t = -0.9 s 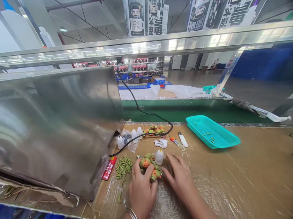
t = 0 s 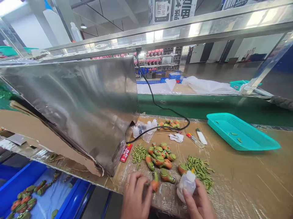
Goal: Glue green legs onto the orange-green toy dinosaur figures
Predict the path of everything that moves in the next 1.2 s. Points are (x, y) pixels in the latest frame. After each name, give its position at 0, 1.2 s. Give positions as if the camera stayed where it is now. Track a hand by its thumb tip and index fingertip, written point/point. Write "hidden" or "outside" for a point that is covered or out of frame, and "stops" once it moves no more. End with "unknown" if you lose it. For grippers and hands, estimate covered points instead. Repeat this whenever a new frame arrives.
small translucent glue bottle with yellow tip: (187, 185) (173, 185)
left hand: (149, 186)/(154, 182) (149, 164)/(149, 152)
right hand: (185, 188)/(185, 176) (171, 193)/(171, 179)

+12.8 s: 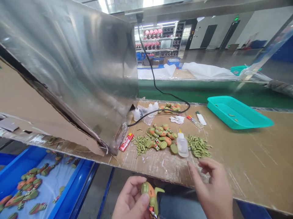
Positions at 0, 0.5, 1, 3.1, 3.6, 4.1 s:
orange-green toy dinosaur: hidden (128, 191) (151, 194) hidden (199, 177) (229, 166)
small green toy leg: hidden (135, 180) (157, 186) hidden hidden hidden
right hand: (186, 164)/(190, 160) (137, 159)/(136, 158) (163, 182)/(162, 186) unknown

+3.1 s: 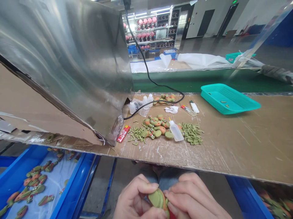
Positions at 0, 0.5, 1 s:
orange-green toy dinosaur: hidden (189, 158) (216, 146)

